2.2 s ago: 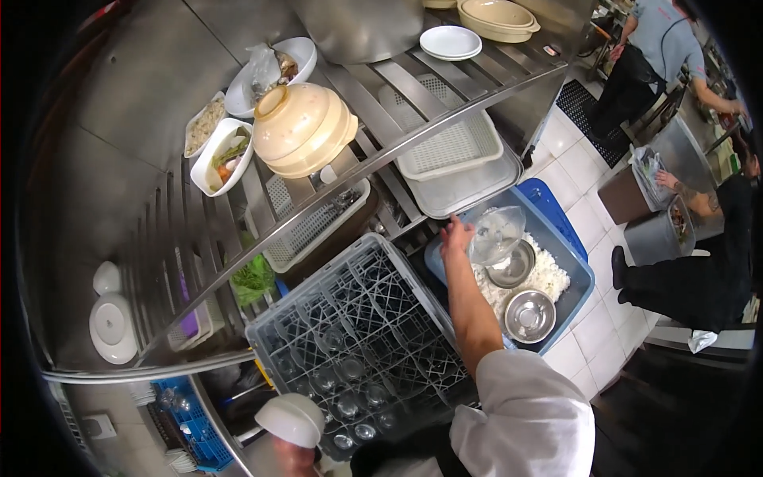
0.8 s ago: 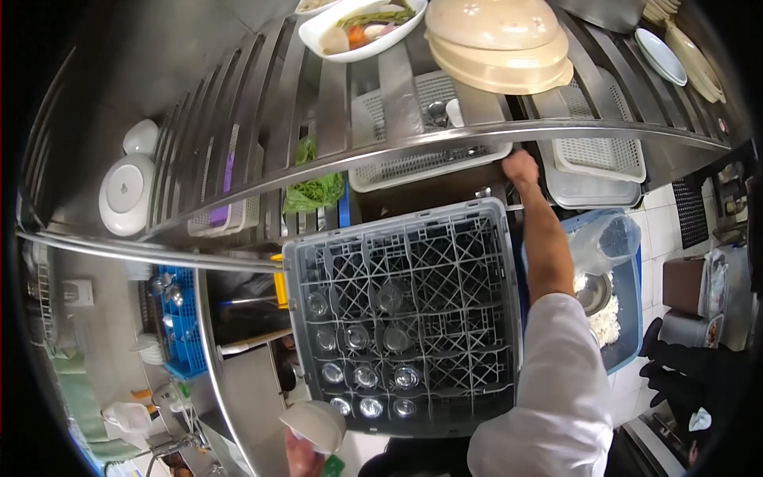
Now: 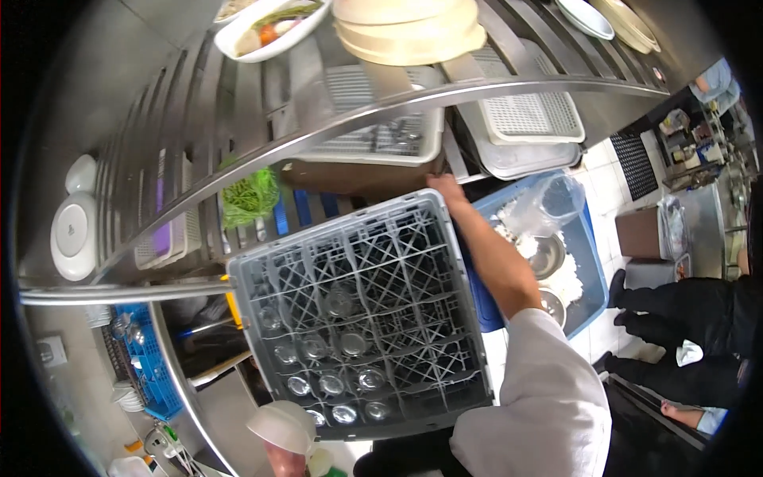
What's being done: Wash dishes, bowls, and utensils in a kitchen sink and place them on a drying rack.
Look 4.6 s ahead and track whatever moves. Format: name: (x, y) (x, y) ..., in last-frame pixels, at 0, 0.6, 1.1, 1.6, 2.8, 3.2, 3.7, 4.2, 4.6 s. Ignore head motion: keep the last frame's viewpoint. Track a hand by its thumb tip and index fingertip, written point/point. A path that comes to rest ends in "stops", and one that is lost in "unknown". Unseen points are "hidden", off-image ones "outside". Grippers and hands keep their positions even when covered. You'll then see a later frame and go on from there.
stack of small white bowls: (283, 426) (290, 431) (291, 421) (285, 414) (279, 381) (274, 385) (277, 394) (269, 421) (273, 439)
brown plastic tray: (364, 176) (355, 181) (341, 185) (357, 187) (413, 194) (413, 187) (428, 178) (428, 178) (417, 175)
white perforated basket with cutlery: (367, 125) (351, 129) (346, 134) (355, 136) (418, 137) (421, 130) (439, 120) (439, 120) (423, 119)
left hand: (276, 425)/(276, 410) (289, 438)/(284, 421) (289, 426)/(283, 412) (279, 417)/(278, 405) (275, 390)/(265, 373) (268, 398)/(260, 377) (270, 416)/(263, 390) (257, 439)/(252, 425) (278, 441)/(268, 426)
right hand: (435, 184)/(437, 184) (429, 154)/(432, 158) (404, 175)/(402, 185) (416, 173)/(413, 180) (437, 193)/(432, 192) (440, 186)/(436, 192) (527, 172)/(524, 181) (481, 175)/(481, 185) (468, 171)/(466, 174)

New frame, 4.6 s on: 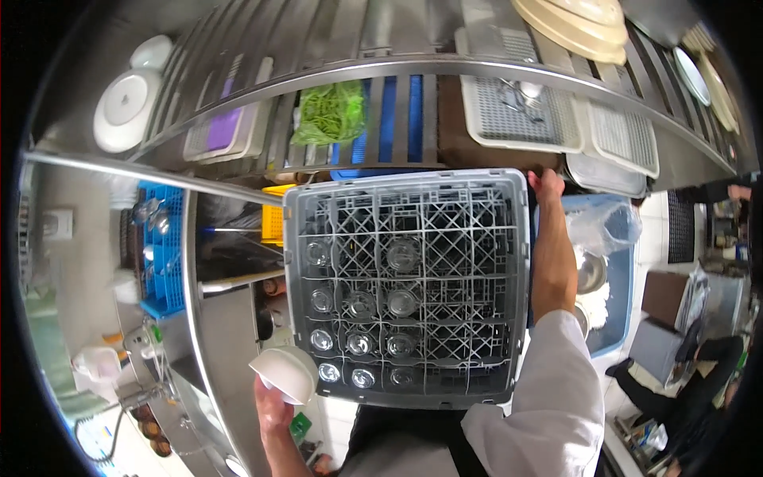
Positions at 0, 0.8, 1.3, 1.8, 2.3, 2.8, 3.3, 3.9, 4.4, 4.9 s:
stack of small white bowls: (285, 373) (288, 382) (289, 370) (462, 192) (391, 176) (422, 214) stops
brown plastic tray: (495, 155) (387, 152) (387, 152) (387, 152) (387, 152) hidden hidden hidden hidden hidden
left hand: (282, 376)/(276, 357) (271, 399)/(257, 379) (272, 403)/(246, 376) (281, 390)/(271, 367) (277, 394)/(269, 379) (294, 440)/(293, 435) outside (224, 423)/(230, 422) (245, 395)/(244, 397) (229, 415)/(221, 409)
right hand: (545, 169)/(541, 171) (319, 408)/(310, 381) (296, 387)/(292, 362) (481, 209)/(490, 176) (415, 182)/(404, 153) (288, 303)/(274, 272) (219, 417)/(215, 411) (187, 422)/(190, 420) (221, 389)/(223, 385) (233, 392)/(227, 380)

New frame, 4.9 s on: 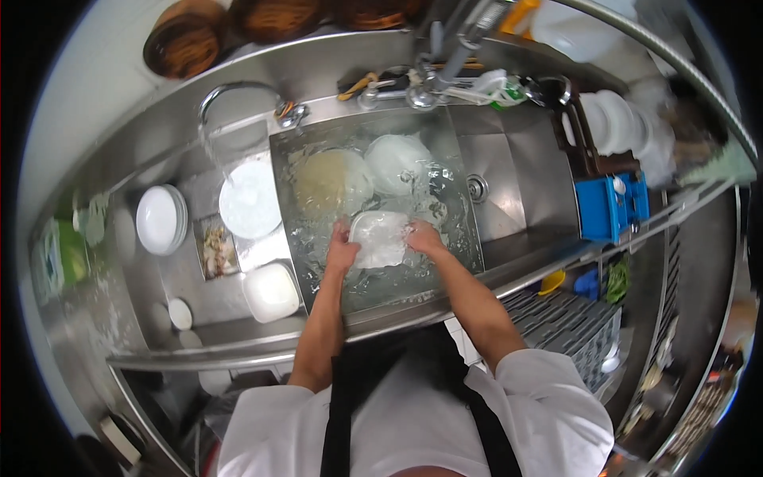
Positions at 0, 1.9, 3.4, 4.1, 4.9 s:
white square dish: (380, 238) (673, 277) (695, 256) (697, 208) (702, 220)
white square dish: hidden hidden hidden (620, 194) (665, 264)
left hand: (372, 236)/(363, 209) (387, 169)/(377, 164) (447, 159)/(432, 150) (624, 205)/(615, 188) (655, 250)/(651, 239)
right hand: (413, 231)/(421, 212) (670, 285)/(666, 280) (688, 262)/(688, 266) (689, 205)/(692, 209) (672, 277)/(667, 279)

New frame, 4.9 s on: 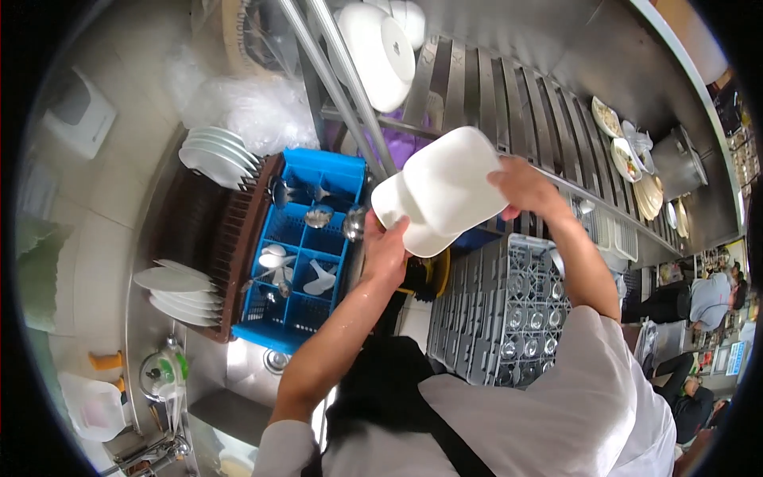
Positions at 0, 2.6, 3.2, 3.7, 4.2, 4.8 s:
white square dish: (405, 219) hidden hidden hidden (334, 250) (334, 250)
deep white bowl: hidden hidden (253, 471) outside outside (492, 199)
left hand: (405, 217)/(388, 203) (268, 423)/(259, 419) (272, 449)/(279, 452) (241, 441)/(226, 431) (193, 396)/(186, 392) (219, 428)/(219, 421)
right hand: (492, 174)/(491, 179) (312, 418)/(306, 411) (275, 444)/(284, 440) (273, 466)/(245, 458) (304, 461)/(298, 437) (511, 215)/(516, 203)

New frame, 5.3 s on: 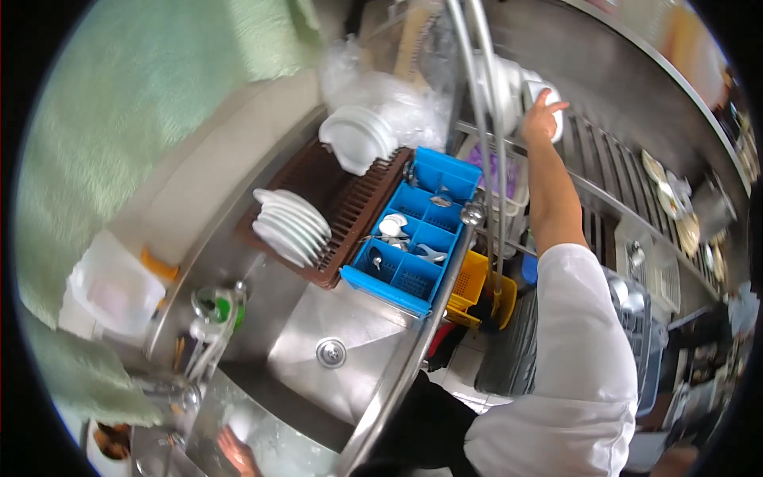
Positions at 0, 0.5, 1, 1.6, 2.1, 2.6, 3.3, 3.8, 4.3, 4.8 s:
wide shallow white bowl: hidden (274, 454) (265, 453) (287, 451) (277, 402) (413, 298) (558, 206) (576, 113) (571, 121) (571, 121)
wide shallow white bowl: hidden hidden hidden hidden (269, 443) (217, 434) (314, 367) (353, 322) (469, 262) (614, 173)
wide shallow white bowl: hidden hidden hidden hidden hidden (193, 436) hidden hidden hidden (530, 252)
left hand: (236, 441)/(226, 424) (265, 464)/(262, 470) (264, 463)/(264, 472) (291, 448)/(284, 447) (249, 451)/(241, 442) (197, 455)/(183, 449) (305, 406)/(305, 384) (329, 366)/(322, 340) (443, 280)/(429, 256) (507, 253)/(495, 243)
right hand: (538, 115)/(551, 90) (458, 214)/(451, 207) (303, 448)/(300, 441) (297, 442)/(296, 437) (322, 404)/(319, 385) (446, 315)/(434, 305) (558, 219)/(568, 215) (571, 130)/(590, 117) (525, 237)/(510, 244) (633, 188)/(636, 184)

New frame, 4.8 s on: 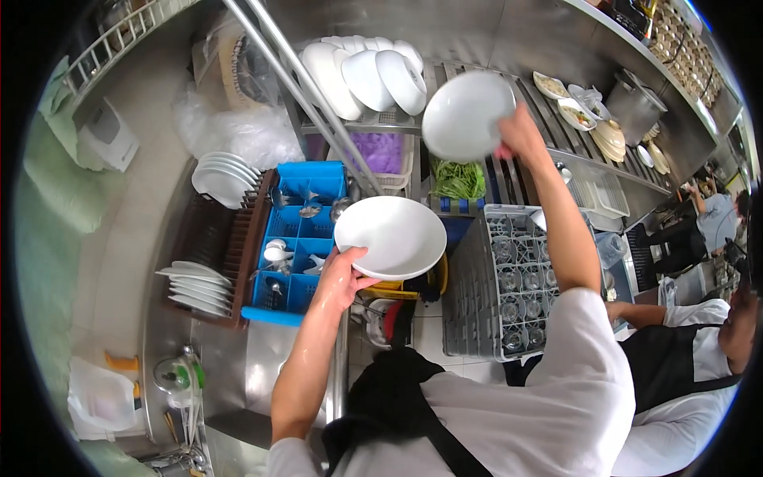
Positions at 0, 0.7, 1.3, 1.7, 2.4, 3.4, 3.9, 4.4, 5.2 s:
wide shallow white bowl: (469, 116) (433, 97) stops
wide shallow white bowl: (391, 237) (389, 229) (467, 86) (450, 97) (498, 88) (464, 92) stops
round white plate: hidden hidden hidden hidden hidden outside outside (196, 242) (203, 188)
round white plate: hidden hidden hidden hidden hidden hidden (271, 470) outside (168, 231)
left hand: (364, 250)/(359, 239) (355, 248)/(350, 234) (294, 373)/(278, 352) outside (305, 441)/(304, 449) outside outside outside (147, 244)/(153, 249)
right hand: (497, 122)/(504, 115) (417, 169)/(425, 159) (507, 71)/(515, 61) (246, 270)/(221, 253) (490, 214)/(474, 168) (288, 476)/(285, 469) outside/(289, 475) (195, 238)/(204, 228) (211, 163)/(214, 160)

